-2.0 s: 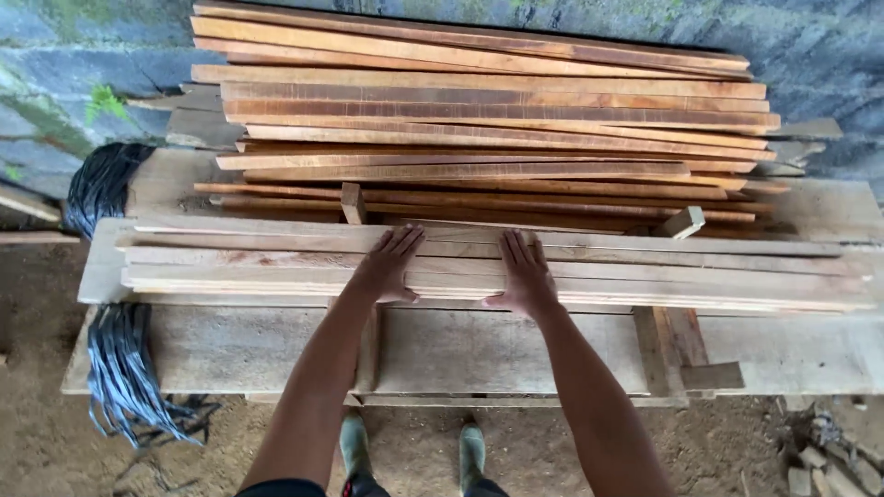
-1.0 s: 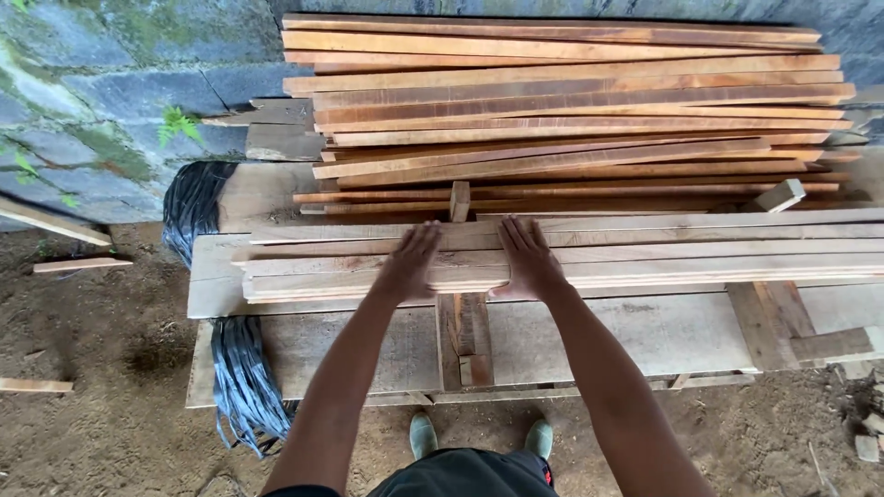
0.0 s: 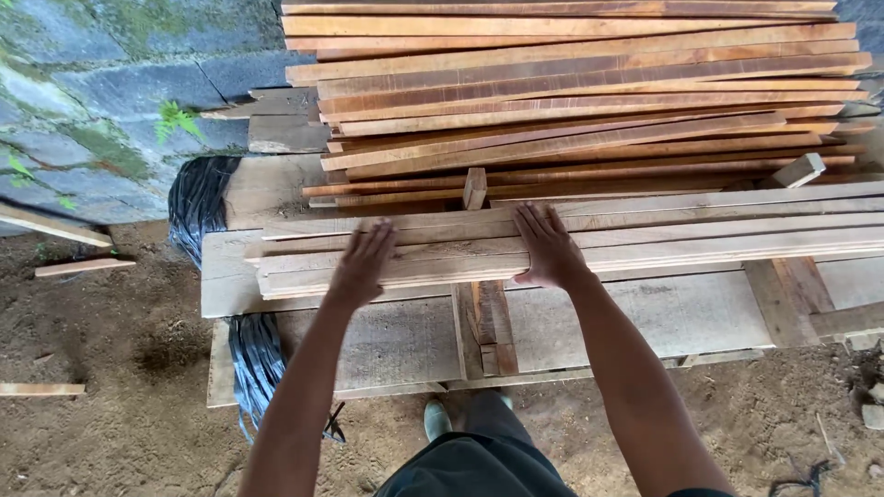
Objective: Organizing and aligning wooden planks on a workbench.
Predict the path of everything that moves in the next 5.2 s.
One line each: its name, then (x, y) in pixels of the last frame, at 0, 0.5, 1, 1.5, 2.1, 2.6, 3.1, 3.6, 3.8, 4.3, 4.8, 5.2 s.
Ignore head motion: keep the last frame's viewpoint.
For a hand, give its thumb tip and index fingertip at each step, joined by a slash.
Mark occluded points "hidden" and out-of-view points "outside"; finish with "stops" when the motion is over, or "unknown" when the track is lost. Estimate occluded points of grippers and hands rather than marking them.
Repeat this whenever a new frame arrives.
left hand: (377, 291)/(395, 229) (380, 295)/(386, 231) (383, 294)/(386, 233) (377, 291)/(376, 233) (305, 306)/(261, 273) (307, 296)/(262, 272) (290, 281)/(275, 272) (278, 278)/(284, 281) (276, 279)/(285, 283) (280, 279)/(283, 283) (273, 281)/(281, 286) (273, 282)/(278, 286)
right hand: (518, 284)/(514, 214) (520, 285)/(516, 215) (520, 286)/(517, 218) (521, 273)/(519, 230) (520, 266)/(521, 244) (519, 263)/(523, 243) (523, 262)/(527, 241) (524, 270)/(520, 249) (522, 268)/(519, 249) (520, 271)/(520, 253) (515, 270)/(522, 255) (507, 273)/(518, 255)

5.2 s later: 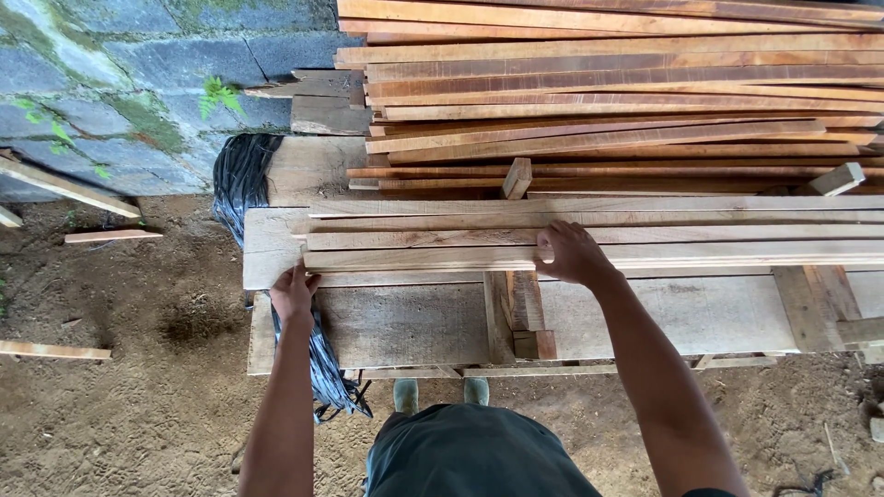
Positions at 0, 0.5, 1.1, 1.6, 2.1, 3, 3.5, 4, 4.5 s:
left hand: (298, 260)/(302, 265) (297, 262)/(299, 255) (320, 268)/(303, 250) (320, 266)/(305, 250) (321, 269)/(304, 252) (313, 249)/(315, 243) (319, 243)/(317, 247) (313, 237)/(319, 253) (309, 236)/(314, 242)
right hand: (536, 265)/(547, 247) (533, 262)/(545, 247) (532, 256)/(540, 244) (527, 256)/(534, 247) (529, 253)/(532, 246) (524, 247)/(530, 224) (524, 246)/(527, 225) (516, 249)/(522, 225) (515, 244)/(519, 225)

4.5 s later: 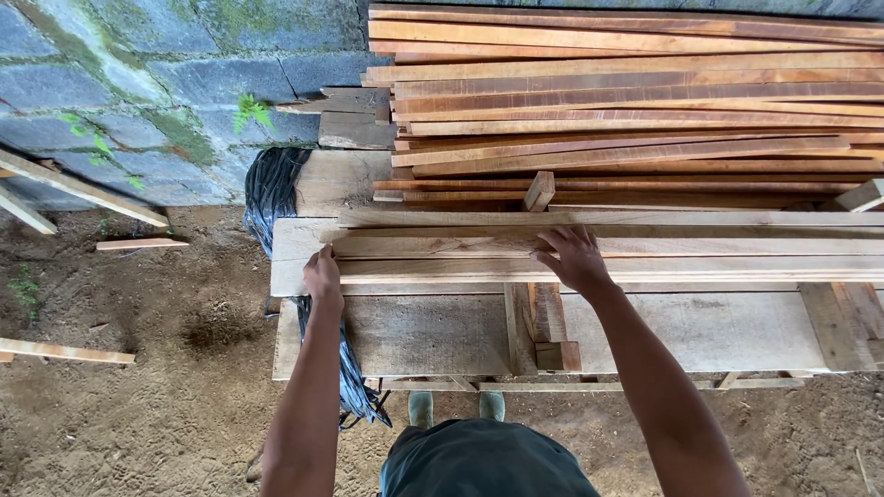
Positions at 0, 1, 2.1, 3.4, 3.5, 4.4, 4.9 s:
left hand: (330, 244)/(335, 250) (321, 247)/(332, 244) (310, 261)/(324, 245) (319, 266)/(324, 261) (318, 268)/(324, 258) (322, 258)/(322, 244) (328, 256)/(326, 244)

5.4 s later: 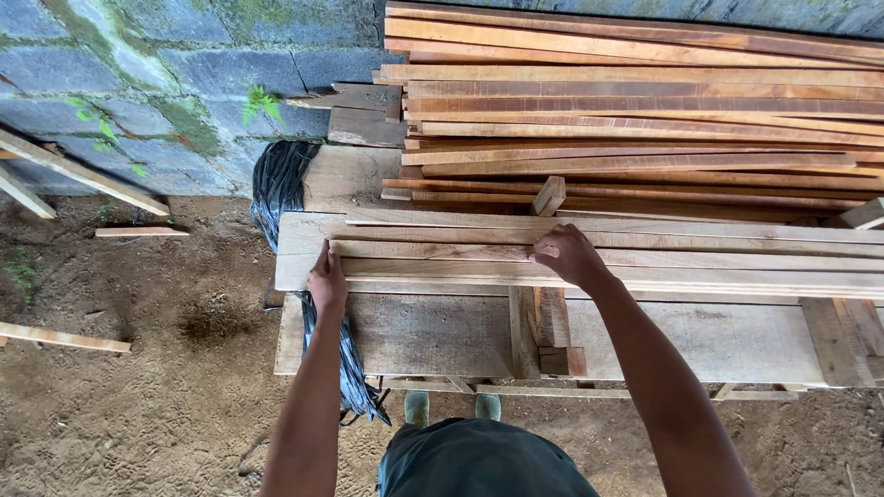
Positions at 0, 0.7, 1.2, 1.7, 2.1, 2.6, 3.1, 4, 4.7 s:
tan wooden plank: (608, 240) (605, 239) (595, 227) (607, 238) (616, 237) (613, 237) (614, 237) (617, 240) (607, 240)
left hand: (335, 251)/(331, 240) (318, 243)/(319, 233) (313, 229)/(317, 215) (336, 234)/(335, 242) (347, 239)/(336, 238) (341, 235)/(341, 243) (339, 225)/(340, 239) (333, 233)/(343, 249) (310, 244)/(325, 232)
right hand: (533, 260)/(537, 250) (534, 250)/(528, 221) (522, 239)/(526, 215) (550, 249)/(552, 228) (552, 247)/(554, 228) (554, 244)/(557, 227) (556, 242)/(557, 223) (548, 250)/(548, 228) (551, 251)/(550, 229)

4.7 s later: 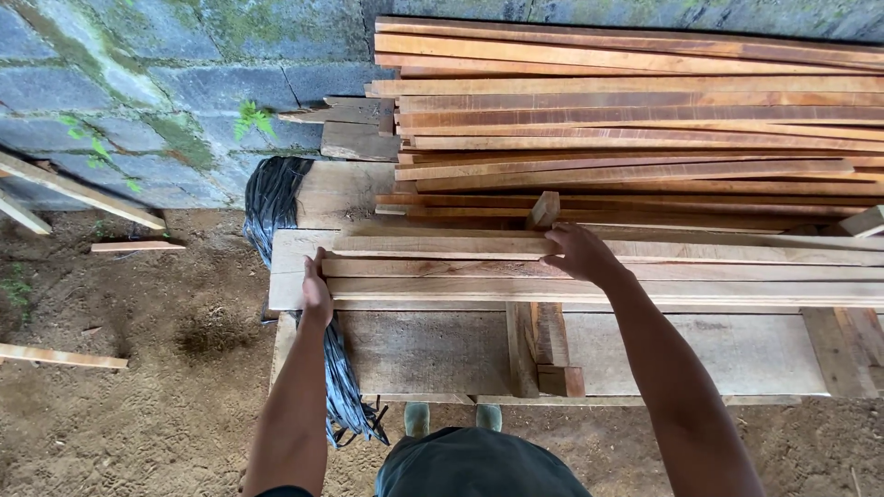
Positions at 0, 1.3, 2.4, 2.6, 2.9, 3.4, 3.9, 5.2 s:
left hand: (305, 259)/(319, 246) (316, 251)/(325, 257) (314, 257)/(319, 257) (313, 257)/(318, 256) (313, 256)/(318, 257) (315, 243)/(325, 232) (314, 242)/(322, 236) (334, 244)/(340, 242)
right hand: (548, 262)/(547, 239) (522, 259)/(521, 238) (526, 257)/(522, 237) (526, 258)/(523, 238) (526, 258)/(520, 238) (522, 255)/(515, 241) (513, 249)/(515, 245) (494, 250)/(493, 237)

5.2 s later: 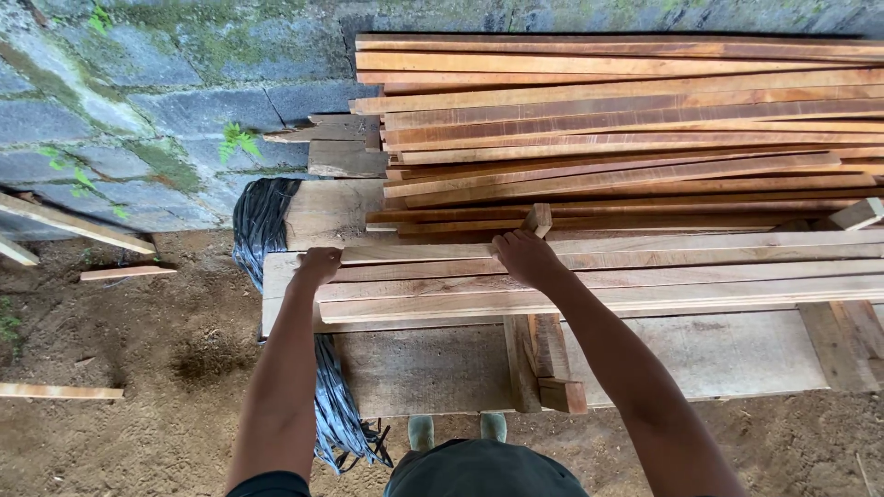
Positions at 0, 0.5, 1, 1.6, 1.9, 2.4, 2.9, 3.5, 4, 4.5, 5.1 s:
left hand: (338, 259)/(344, 256) (323, 260)/(335, 257) (322, 267)/(329, 256) (311, 256)/(331, 251) (313, 257)/(329, 256) (321, 251)/(328, 258) (398, 256)/(388, 229) (435, 309)/(428, 243) (470, 306)/(481, 243) (471, 307)/(480, 245) (526, 309)/(538, 254)
right hand: (500, 256)/(499, 243) (490, 256)/(490, 244) (488, 259)/(488, 246) (488, 258)/(482, 246) (487, 257)/(476, 244) (470, 251)/(461, 247) (495, 274)/(497, 232) (513, 301)/(518, 250) (549, 300)/(535, 254) (583, 305)/(573, 248) (576, 308)/(570, 246)

